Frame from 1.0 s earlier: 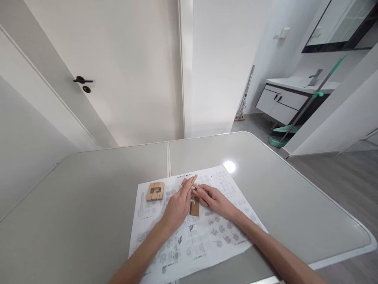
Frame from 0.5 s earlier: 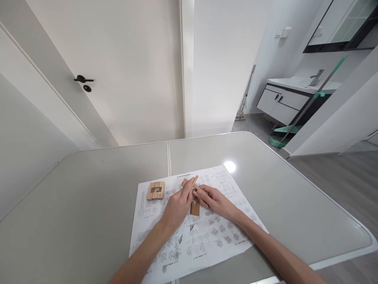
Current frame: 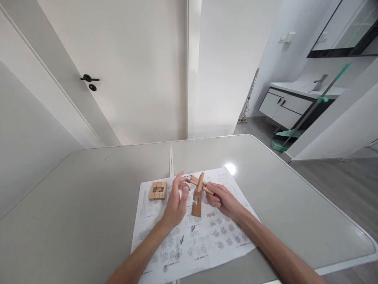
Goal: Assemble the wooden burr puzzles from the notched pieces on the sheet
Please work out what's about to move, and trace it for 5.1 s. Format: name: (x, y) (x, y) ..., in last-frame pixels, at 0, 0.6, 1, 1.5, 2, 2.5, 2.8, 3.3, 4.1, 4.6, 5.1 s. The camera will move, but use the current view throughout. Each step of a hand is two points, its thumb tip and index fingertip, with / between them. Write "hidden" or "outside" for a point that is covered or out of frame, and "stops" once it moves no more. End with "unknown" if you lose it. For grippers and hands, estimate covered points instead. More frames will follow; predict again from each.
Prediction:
brown wooden slat with a slot: (200, 184) (203, 196) (195, 191) (195, 193) (198, 187) (199, 185) (197, 185) (193, 189) (194, 188) (192, 187) (187, 184)
brown notched wooden slat: (201, 185) (202, 196) (194, 191) (194, 192) (196, 187) (197, 183) (195, 183) (193, 190) (193, 188) (194, 188) (192, 185)
left hand: (187, 187)/(183, 172) (197, 192)/(198, 194) (192, 185)/(192, 192) (185, 180)/(199, 184) (195, 191)/(201, 183) (192, 189)/(196, 193) (192, 190)/(197, 194) (181, 181)/(195, 194) (190, 189)/(196, 195) (182, 179)/(195, 193) (179, 179)/(189, 189)
right hand: (208, 184)/(210, 195) (206, 193)/(210, 206) (205, 190)/(204, 207) (203, 192)/(206, 207) (206, 188)/(207, 203) (207, 187)/(207, 200) (206, 189)/(205, 201) (203, 193)/(208, 206) (202, 193)/(209, 206) (203, 192)/(202, 202) (199, 215)/(194, 188)

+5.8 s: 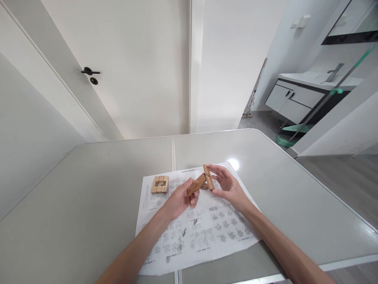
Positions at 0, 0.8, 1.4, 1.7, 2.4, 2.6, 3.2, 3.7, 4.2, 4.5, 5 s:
brown wooden slat with a slot: (197, 184) (196, 191) (199, 187) (199, 187) (197, 190) (196, 189) (193, 186) (198, 179) (222, 160) (221, 161) (214, 158)
brown notched wooden slat: (201, 184) (198, 187) (199, 187) (199, 186) (196, 189) (195, 188) (192, 185) (198, 180) (222, 160) (221, 162) (214, 158)
brown C-notched wooden slat: (209, 177) (203, 186) (198, 189) (198, 190) (197, 191) (197, 191) (193, 188) (198, 179) (222, 160) (221, 161) (214, 158)
left hand: (193, 178)/(200, 190) (197, 184)/(200, 195) (197, 183)/(200, 192) (193, 180)/(201, 192) (191, 179)/(209, 184) (189, 178)/(208, 184) (185, 175)/(204, 182) (186, 177)/(207, 180) (166, 189)/(166, 176) (166, 197)/(164, 174) (169, 195)/(166, 175)
right hand: (212, 191)/(210, 168) (207, 199)/(203, 175) (202, 202)/(200, 178) (201, 202)/(201, 178) (200, 205)/(203, 183) (201, 204)/(204, 183) (203, 195)/(202, 175) (209, 179)/(207, 184) (227, 165)/(226, 169) (227, 166)/(226, 172) (233, 165)/(235, 163)

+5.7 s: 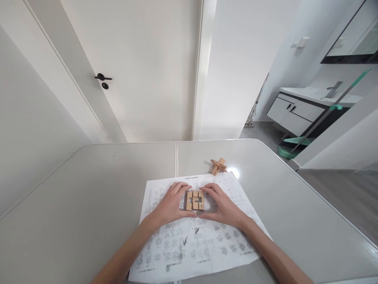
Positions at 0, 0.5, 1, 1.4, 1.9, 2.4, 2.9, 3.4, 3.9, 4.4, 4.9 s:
pale notched wooden block: (189, 200) (195, 196) (196, 201) (198, 197) (198, 200) (196, 199) (196, 199) (192, 191) (187, 189) (189, 189) (186, 186)
pale notched wooden block: (195, 200) hidden hidden hidden hidden hidden hidden (196, 205) (196, 204) (210, 193) (201, 191)
pale notched wooden block: (201, 200) (208, 193) (204, 196) (198, 194) (198, 196) (196, 196) (196, 196) (191, 188) (186, 184) (188, 186) (185, 183)
left hand: (198, 218)/(195, 190) (203, 209)/(197, 187) (209, 214)/(203, 193) (205, 210)/(198, 190) (206, 216)/(200, 193) (205, 213)/(198, 195) (204, 213)/(199, 195) (200, 202)/(192, 185) (195, 195)/(187, 180) (198, 198)/(190, 182) (195, 195)/(186, 179)
right hand: (202, 216)/(199, 190) (205, 202)/(206, 184) (199, 208)/(202, 189) (205, 197)/(202, 192) (205, 199)/(202, 195) (204, 199)/(201, 194) (205, 199)/(201, 194) (203, 197)/(202, 186) (195, 214)/(195, 193) (203, 195)/(205, 195) (206, 192)/(204, 191)

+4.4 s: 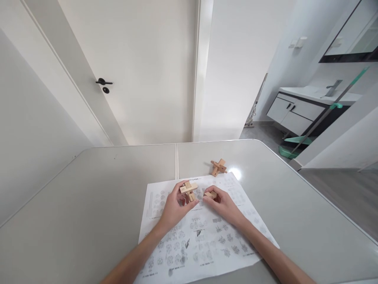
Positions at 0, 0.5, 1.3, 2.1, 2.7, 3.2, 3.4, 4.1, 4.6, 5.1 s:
pale notched wooden block: (190, 191) (187, 188) (198, 201) (198, 202) (198, 201) (198, 203) (199, 198) (217, 179) stops
pale notched wooden block: (210, 195) (201, 192) (203, 200) (202, 201) (201, 201) (199, 203) (200, 199) (217, 179) stops
pale notched wooden block: (188, 188) (185, 185) (198, 197) (198, 198) (197, 197) (196, 202) (197, 195) (217, 179) stops
left hand: (198, 200)/(190, 184) (195, 197)/(186, 181) (200, 209)/(201, 192) (201, 211)/(201, 193) (202, 212)/(199, 191) (204, 218)/(201, 192) (201, 211)/(197, 185) (195, 198)/(195, 192) (196, 197)/(195, 203) (161, 192)/(160, 196)
right hand: (204, 196)/(205, 197) (207, 194)/(204, 192) (204, 203)/(207, 204) (204, 204)/(205, 205) (206, 200)/(202, 194) (203, 200)/(206, 211) (206, 192)/(209, 207) (212, 186)/(213, 193) (209, 194)/(210, 198) (208, 191)/(211, 198)

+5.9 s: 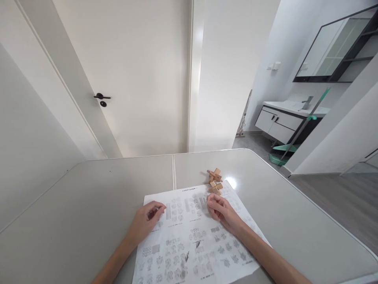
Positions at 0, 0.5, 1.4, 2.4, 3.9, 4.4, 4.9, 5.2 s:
brown wooden slat with a slot: (214, 175) (214, 175) (212, 174) (178, 212) (176, 213) stops
brown notched wooden slat: (214, 175) (214, 175) (212, 174) (179, 211) (176, 213) stops
brown C-notched wooden slat: (214, 175) (214, 175) (211, 174) (178, 214) (175, 218) (174, 217) (173, 218) (172, 220)
left hand: (165, 208)/(164, 213) (165, 209)/(165, 215) (164, 209)/(165, 215) (169, 213)/(170, 216) (178, 232)/(176, 203) (176, 230)/(174, 202) (175, 231)/(174, 202) (174, 233)/(174, 203)
right hand: (209, 201)/(211, 206) (208, 201)/(211, 207) (215, 173)/(219, 181) (188, 212)/(189, 215) (186, 215)/(186, 219) (187, 214)/(187, 217) (187, 215)/(186, 218) (187, 216)/(185, 220)

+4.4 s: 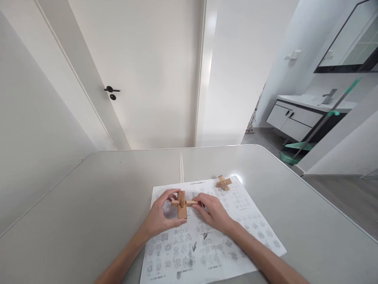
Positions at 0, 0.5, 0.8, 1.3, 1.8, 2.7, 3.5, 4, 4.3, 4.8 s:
brown wooden slat with a slot: (182, 202) (182, 202) (182, 202) (183, 208) (181, 205) (180, 205) (184, 199) (178, 215) (178, 214) (174, 210)
brown notched wooden slat: (184, 203) (184, 205) (184, 205) (183, 210) (184, 207) (184, 206) (186, 198) (181, 213) (182, 212) (185, 208)
brown C-notched wooden slat: (182, 207) (181, 208) (180, 210) (181, 216) (179, 213) (165, 192) (160, 191) stops
left hand: (184, 220)/(181, 193) (182, 221)/(181, 194) (182, 223)/(181, 194) (185, 229)/(185, 202) (182, 224)/(184, 198) (169, 196)/(163, 183) (173, 213)/(169, 182) (183, 230)/(185, 199) (181, 228)/(183, 200) (177, 226)/(179, 199)
right hand: (194, 205)/(194, 208) (194, 206)/(193, 209) (194, 207)/(192, 211) (193, 212)/(193, 217) (194, 208)/(192, 211) (194, 207)/(194, 211) (196, 198)/(198, 207) (191, 210)/(195, 219) (192, 207)/(198, 216) (193, 203)/(202, 212)

